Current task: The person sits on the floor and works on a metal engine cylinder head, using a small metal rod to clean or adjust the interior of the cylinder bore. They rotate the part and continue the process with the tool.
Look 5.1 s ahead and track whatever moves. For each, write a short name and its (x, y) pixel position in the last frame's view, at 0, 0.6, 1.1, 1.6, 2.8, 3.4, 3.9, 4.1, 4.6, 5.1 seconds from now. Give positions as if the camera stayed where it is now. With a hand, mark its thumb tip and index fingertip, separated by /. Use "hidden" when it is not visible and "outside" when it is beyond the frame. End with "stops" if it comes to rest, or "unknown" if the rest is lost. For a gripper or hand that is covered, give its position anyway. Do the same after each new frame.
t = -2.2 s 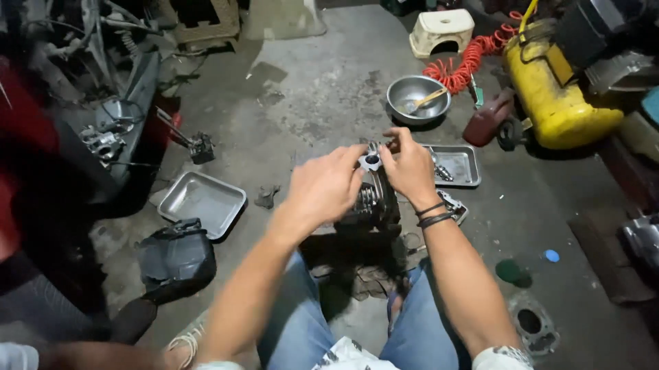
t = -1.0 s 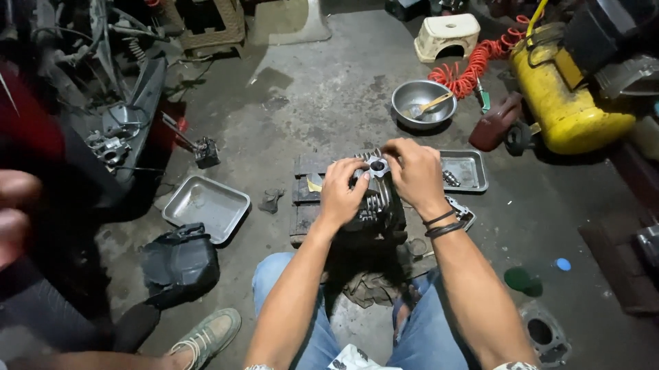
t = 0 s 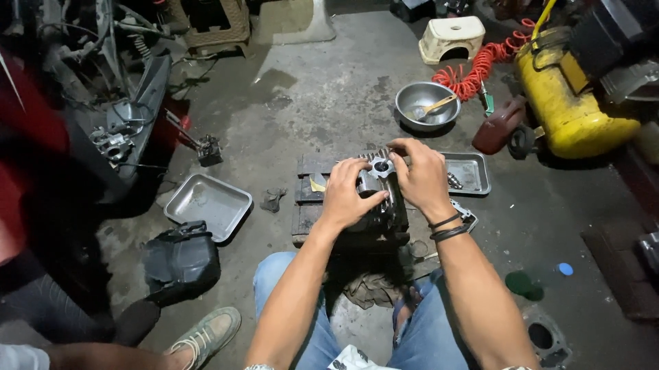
finned metal cylinder head: (376, 189) (376, 189) (367, 190) (364, 191) (363, 192) (361, 191) (361, 191) (361, 192) (354, 191) (350, 190)
small thin metal rod: (389, 151) (392, 153) (379, 153) (371, 160) (369, 160) (367, 163) (366, 163) (368, 163) (360, 161) (358, 159)
left hand: (387, 195)/(371, 166) (387, 194)/(362, 159) (377, 196)/(355, 162) (372, 203)/(355, 164) (371, 200)/(352, 163) (372, 198)/(353, 163) (371, 200)/(353, 163) (372, 200)/(352, 164) (359, 198)/(342, 163) (359, 199)/(340, 163)
right hand: (391, 158)/(391, 148) (390, 163)/(393, 151) (381, 155)/(378, 152) (371, 162)/(374, 157) (373, 160)/(374, 150) (372, 165)/(371, 153) (372, 169)/(372, 158) (372, 167)/(372, 156) (362, 164)/(363, 154) (361, 162)/(362, 153)

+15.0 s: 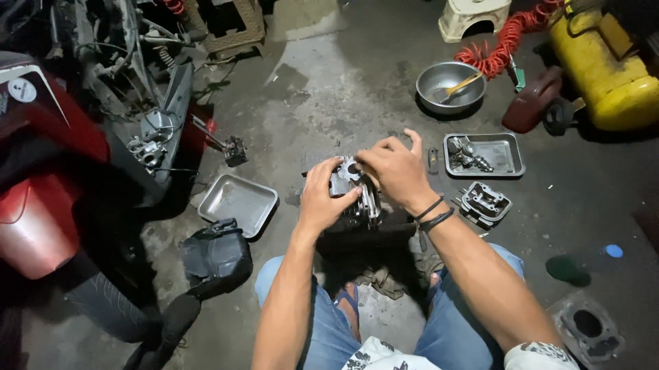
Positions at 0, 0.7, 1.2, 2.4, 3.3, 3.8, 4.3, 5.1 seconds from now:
right hand: (362, 161)/(361, 158) (354, 163)/(350, 156) (361, 163)/(357, 155) (358, 162)/(356, 158) (359, 164)/(359, 158) (350, 162)/(360, 160) (346, 159)/(358, 163) (354, 155)/(361, 160)

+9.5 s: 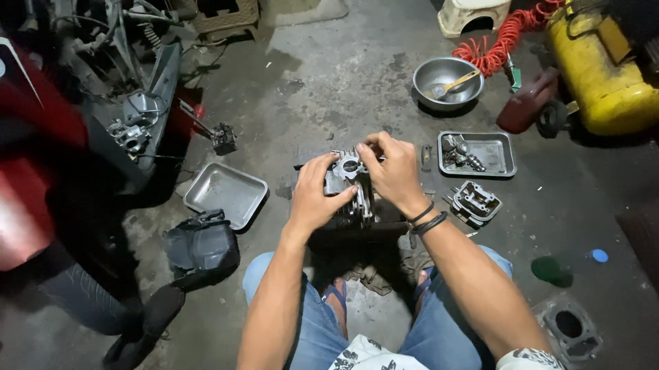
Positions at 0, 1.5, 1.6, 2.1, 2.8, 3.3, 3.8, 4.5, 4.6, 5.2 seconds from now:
right hand: (357, 147)/(365, 151) (348, 157)/(355, 157) (348, 155)/(355, 155) stops

